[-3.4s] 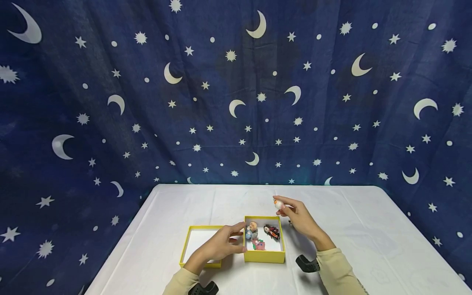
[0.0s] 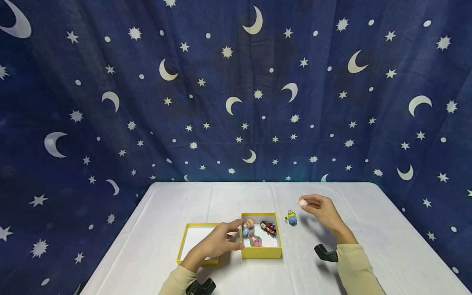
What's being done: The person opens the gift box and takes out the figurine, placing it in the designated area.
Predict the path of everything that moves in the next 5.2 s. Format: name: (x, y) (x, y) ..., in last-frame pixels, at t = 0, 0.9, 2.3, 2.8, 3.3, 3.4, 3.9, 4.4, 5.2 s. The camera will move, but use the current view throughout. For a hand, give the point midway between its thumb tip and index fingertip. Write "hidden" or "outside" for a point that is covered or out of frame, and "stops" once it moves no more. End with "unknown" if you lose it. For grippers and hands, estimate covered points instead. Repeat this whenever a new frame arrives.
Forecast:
small round white and orange figurine: (302, 202) (304, 214) stops
right hand: (303, 203) (306, 216) (307, 218) (306, 218) (308, 214) (308, 212) (304, 206) (296, 205) (285, 208)

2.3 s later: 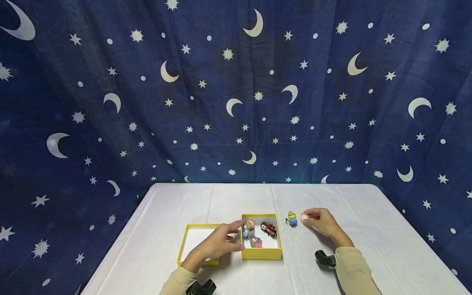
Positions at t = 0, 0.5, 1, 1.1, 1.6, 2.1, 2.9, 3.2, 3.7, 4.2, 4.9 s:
right hand: (307, 219) (307, 219) (308, 215) (308, 213) (305, 207) (297, 206) (285, 209) (279, 214) (271, 223) (270, 225) (268, 229)

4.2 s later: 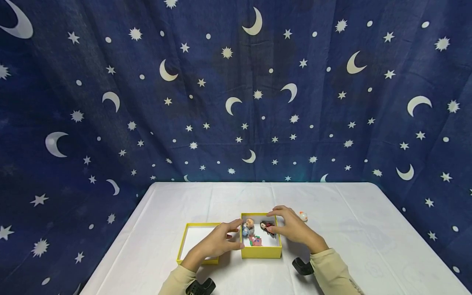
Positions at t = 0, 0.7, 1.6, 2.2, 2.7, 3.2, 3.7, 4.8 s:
black-haired figurine in red and black: (268, 228) (268, 226) (267, 233) (267, 234) (267, 230) (268, 222) (271, 214) (276, 207)
right hand: (269, 224) (267, 228) (270, 233) (270, 234) (270, 231) (270, 224) (273, 214) (275, 201)

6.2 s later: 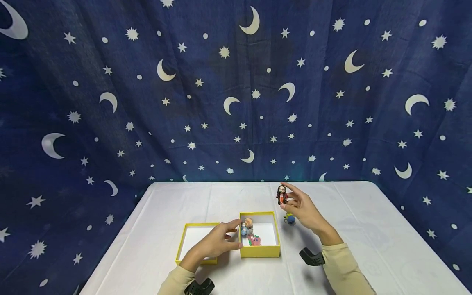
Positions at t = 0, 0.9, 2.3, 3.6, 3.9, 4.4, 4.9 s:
black-haired figurine in red and black: (282, 195) (295, 196) (309, 201) (314, 213) stops
right hand: (283, 195) (296, 194) (310, 200) (317, 213) stops

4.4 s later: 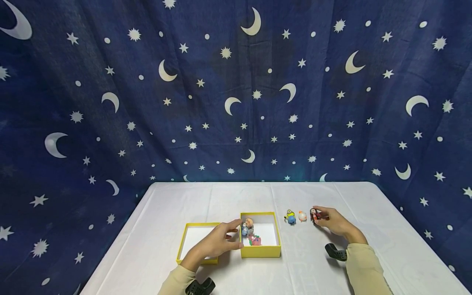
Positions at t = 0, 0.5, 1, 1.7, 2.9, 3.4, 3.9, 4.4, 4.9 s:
right hand: (318, 215) (319, 216) (319, 213) (317, 206) (290, 205) (279, 209) (269, 217) (262, 225) (260, 232)

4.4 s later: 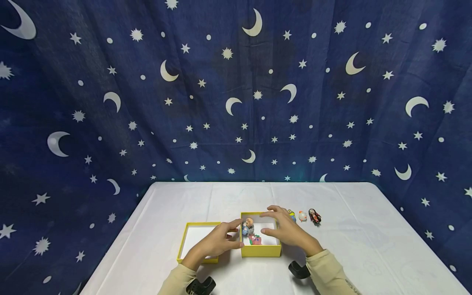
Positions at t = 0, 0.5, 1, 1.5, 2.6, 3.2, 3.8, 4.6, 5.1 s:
pink and green figurine: (256, 240) (256, 240) (256, 240) (256, 240) (258, 240) (259, 239) (260, 238) (261, 216) (263, 212)
right hand: (262, 225) (261, 232) (259, 237) (258, 239) (260, 243) (262, 239) (262, 241) (265, 218) (267, 214)

